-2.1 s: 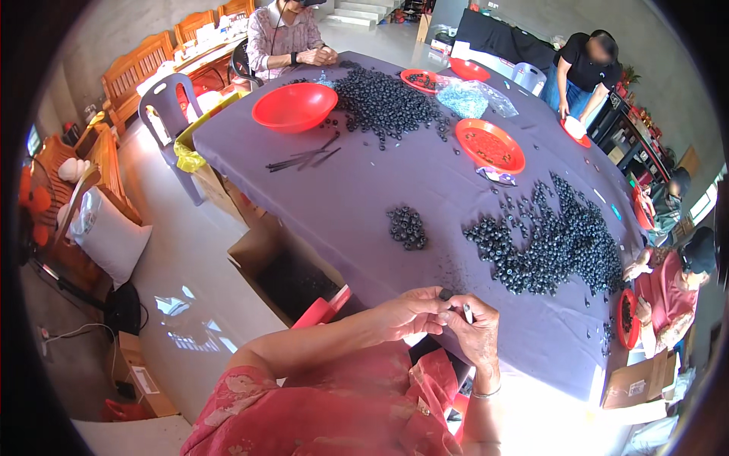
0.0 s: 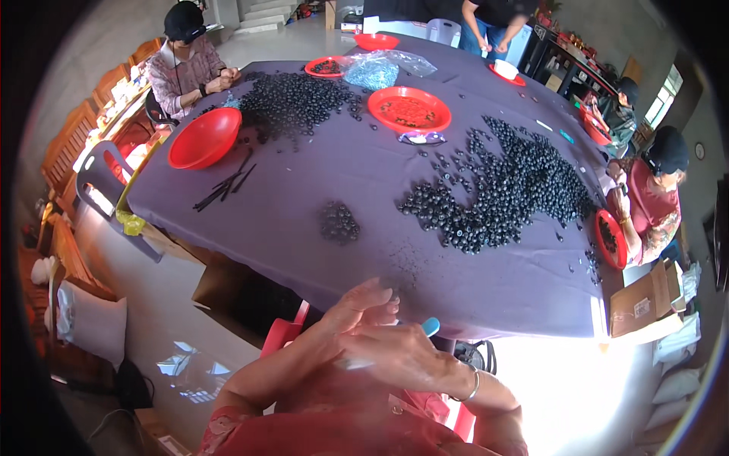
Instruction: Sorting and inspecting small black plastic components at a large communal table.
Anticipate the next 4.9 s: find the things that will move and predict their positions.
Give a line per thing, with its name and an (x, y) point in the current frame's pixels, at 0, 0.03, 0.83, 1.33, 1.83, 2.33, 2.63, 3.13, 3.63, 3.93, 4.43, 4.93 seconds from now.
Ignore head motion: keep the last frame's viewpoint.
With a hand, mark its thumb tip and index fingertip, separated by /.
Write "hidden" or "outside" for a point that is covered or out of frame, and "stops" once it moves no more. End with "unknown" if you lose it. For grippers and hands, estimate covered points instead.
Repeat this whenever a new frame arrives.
blue-handled trimming knife: (393, 345) (397, 344) (432, 316) (439, 312) (438, 316) (429, 301) (432, 310) (432, 311) (422, 316) (424, 319) (424, 316) (430, 292)
small black plastic component: hidden hidden (410, 306) (414, 307) (414, 315) (399, 306) (402, 316) (398, 314) (390, 308) (392, 308) (391, 306) (408, 320)
left hand: (387, 288)/(389, 287) (387, 290)/(388, 289) (399, 300)/(401, 289) (403, 302)/(409, 296) (405, 314)/(409, 305) (394, 303)/(397, 291) (397, 314)/(401, 296) (394, 312)/(399, 293) (389, 307)/(388, 291) (387, 306)/(387, 292) (385, 303)/(386, 294) (397, 313)/(398, 309)
right hand: (356, 358)/(348, 351) (363, 355)/(354, 348) (403, 313)/(407, 298) (407, 316)/(412, 304) (405, 325)/(410, 313) (405, 301)/(398, 304) (407, 309)/(401, 311) (402, 316)/(399, 312) (405, 319)/(408, 299) (395, 326)/(399, 304) (396, 319)/(400, 302) (420, 286)/(419, 280)

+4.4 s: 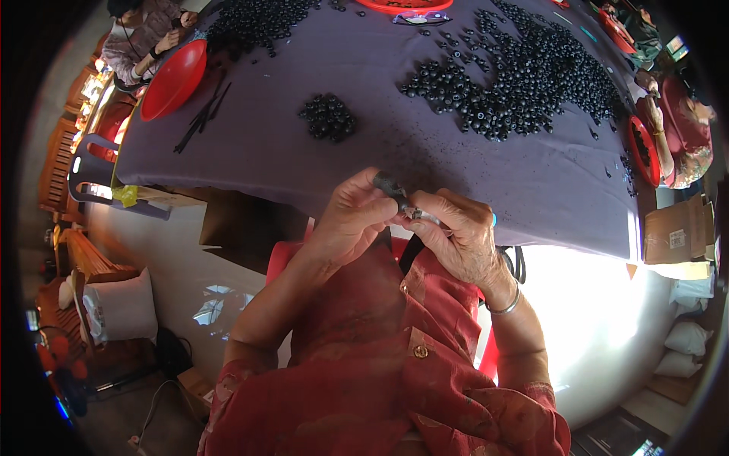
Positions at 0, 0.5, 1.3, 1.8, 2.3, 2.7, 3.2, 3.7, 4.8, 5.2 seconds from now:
blue-handled trimming knife: (447, 218) (451, 185) (461, 181) (479, 137) (454, 191) (446, 197) (445, 197) (453, 176) (446, 192) (451, 166)
small black plastic component: (402, 207) (426, 223) (407, 208) hidden hidden hidden hidden hidden hidden hidden
small black plastic component: hidden hidden hidden hidden (412, 188) (409, 192) (406, 196) (398, 183) stops
left hand: (395, 203)/(394, 191) (412, 215)/(413, 209) (400, 205)/(401, 193) (350, 138)/(340, 132) (401, 180)/(409, 170) (397, 184)/(400, 176) (398, 189)/(403, 183) (390, 182)/(393, 175) (383, 175)/(385, 174) (398, 184)/(398, 180)
right hand: (412, 223)/(414, 201) (438, 178)/(436, 171) (443, 183)/(452, 183) (453, 130)/(465, 130) (409, 202)/(414, 179) (403, 204)/(412, 181) (404, 204)/(409, 193) (427, 178)/(427, 165) (410, 200)/(407, 172) (438, 171)/(431, 154)

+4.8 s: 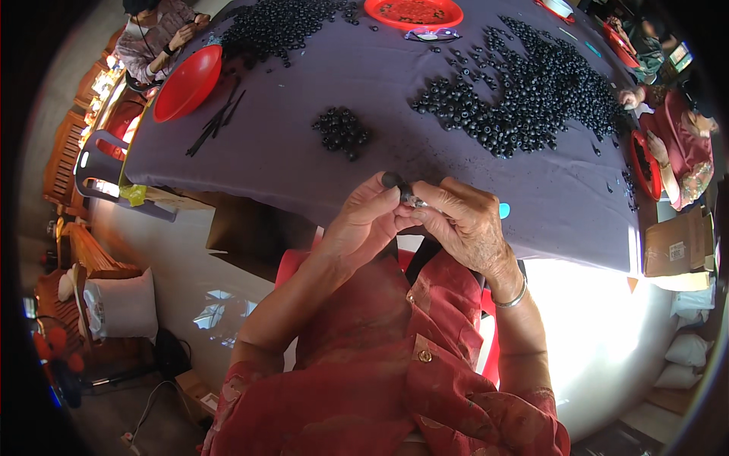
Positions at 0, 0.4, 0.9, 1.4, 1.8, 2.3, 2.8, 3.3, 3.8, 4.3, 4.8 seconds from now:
blue-handled trimming knife: (453, 206) (459, 181) (445, 201) (521, 170) (424, 210) (440, 218) (452, 212) (444, 212) (450, 220) (449, 218) (455, 207)
small black plastic component: (407, 195) (410, 197) (412, 214) hidden hidden hidden hidden hidden hidden hidden hidden
left hand: (394, 188)/(397, 187) (408, 197)/(409, 194) (405, 209)/(413, 194) (355, 153)/(345, 148) (396, 192)/(395, 188) (407, 207)/(410, 198) (409, 216)/(413, 207) (401, 204)/(400, 189) (397, 205)/(396, 185) (394, 199)/(393, 182) (409, 208)/(406, 188)
right hand: (420, 212)/(418, 186) (446, 186)/(440, 169) (424, 201)/(428, 201) (493, 153)/(504, 153) (413, 208)/(417, 194) (414, 221)/(416, 202) (418, 223)/(416, 218) (434, 215)/(433, 191) (416, 228)/(419, 202) (417, 221)/(416, 198) (420, 189)/(418, 178)

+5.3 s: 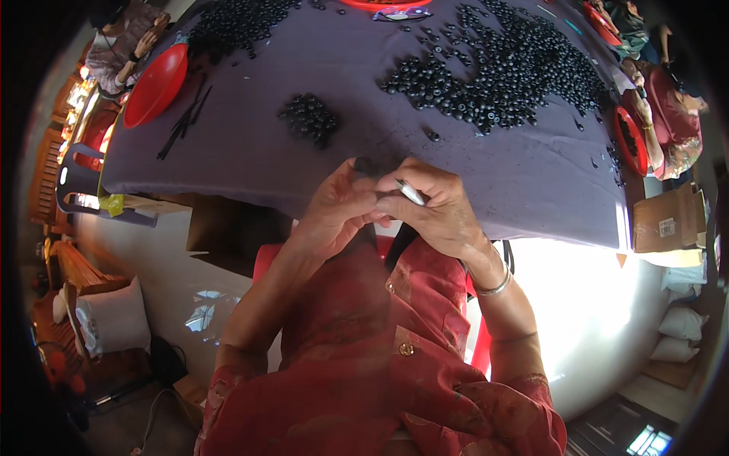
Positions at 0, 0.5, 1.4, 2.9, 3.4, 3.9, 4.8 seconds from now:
blue-handled trimming knife: (412, 195) (415, 182) (506, 147) (383, 145) (345, 148) (250, 183) (563, 178)
small heap of black plastic components: (309, 119) (309, 119) (309, 119) (329, 122) (313, 133) (226, 196) hidden
left hand: (374, 198)/(373, 163) (376, 194)/(379, 169) (337, 146)/(324, 137) (330, 100)/(332, 90) (312, 117)/(317, 112) (213, 174)/(216, 166) (218, 178)/(208, 180)
right hand: (382, 204)/(379, 191) (386, 188)/(381, 195) (484, 141)/(481, 130) (346, 146)/(364, 121) (309, 155)/(325, 127) (226, 196)/(230, 172) (582, 182)/(547, 188)

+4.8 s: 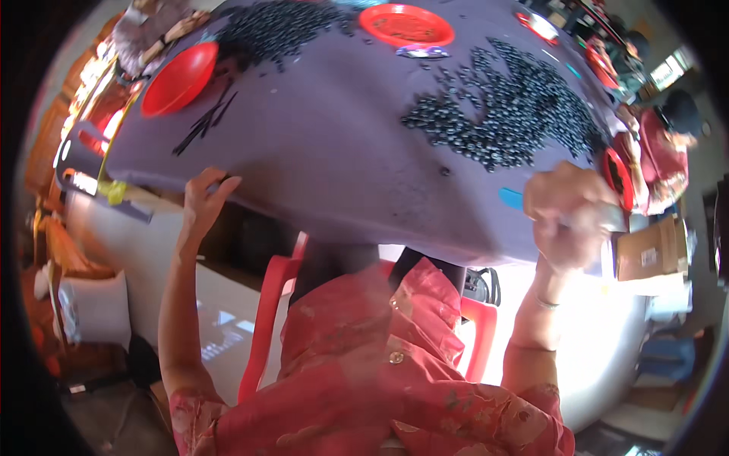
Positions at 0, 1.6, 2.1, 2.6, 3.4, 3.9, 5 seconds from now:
blue-handled trimming knife: (558, 209) (622, 282) (589, 283) (583, 292) (472, 184) (442, 190) (425, 195)
small black plastic component: hidden hidden hidden hidden hidden (415, 186) (387, 185)
right hand: (572, 210)/(546, 216) (582, 194)/(574, 195) (556, 254)/(549, 246) (573, 242)/(570, 227) (439, 178)/(448, 167) (411, 193)/(416, 178) (414, 198)/(415, 187)

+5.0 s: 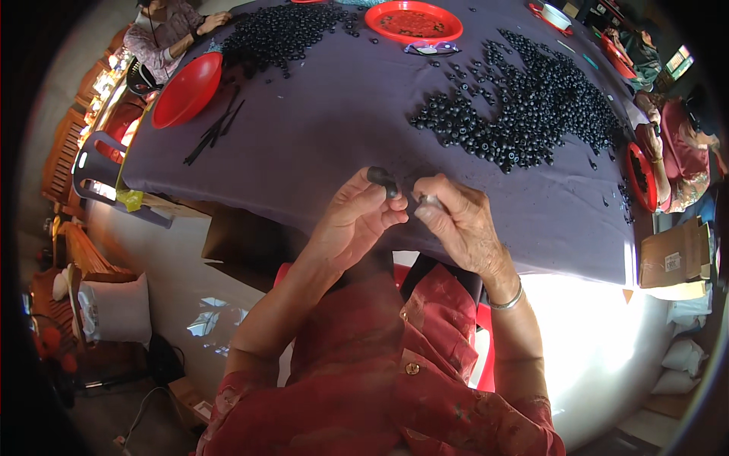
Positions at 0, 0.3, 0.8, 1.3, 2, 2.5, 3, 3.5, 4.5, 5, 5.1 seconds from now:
blue-handled trimming knife: (432, 202) (440, 208) (438, 210) (426, 188) (432, 190) (566, 160) (531, 155) (487, 138) (491, 165) (442, 194) (440, 195)
bunch of black plastic components: hidden hidden hidden hidden hidden (462, 124) (470, 129) (453, 144) (421, 150) stops
small black plastic component: (392, 192) (395, 194) (395, 198) (415, 209) (400, 206) hidden hidden hidden hidden hidden hidden
left hand: (381, 189)/(386, 182) (381, 187)/(385, 181) (384, 193)/(390, 188) (406, 206)/(412, 202) (394, 200)/(401, 192) (367, 112)/(371, 108) (432, 90)/(427, 82) (438, 109)/(434, 98) (285, 136)/(290, 128) (235, 218)/(236, 213) (227, 212)/(228, 205)
right hand: (419, 205)/(421, 193) (403, 214)/(408, 193) (400, 218)/(405, 203) (421, 185)/(410, 188) (409, 192)/(406, 201) (552, 154)/(565, 157) (500, 115)/(514, 120) (448, 122)/(459, 107) (461, 153)/(465, 142) (411, 197)/(410, 186) (409, 200)/(407, 188)

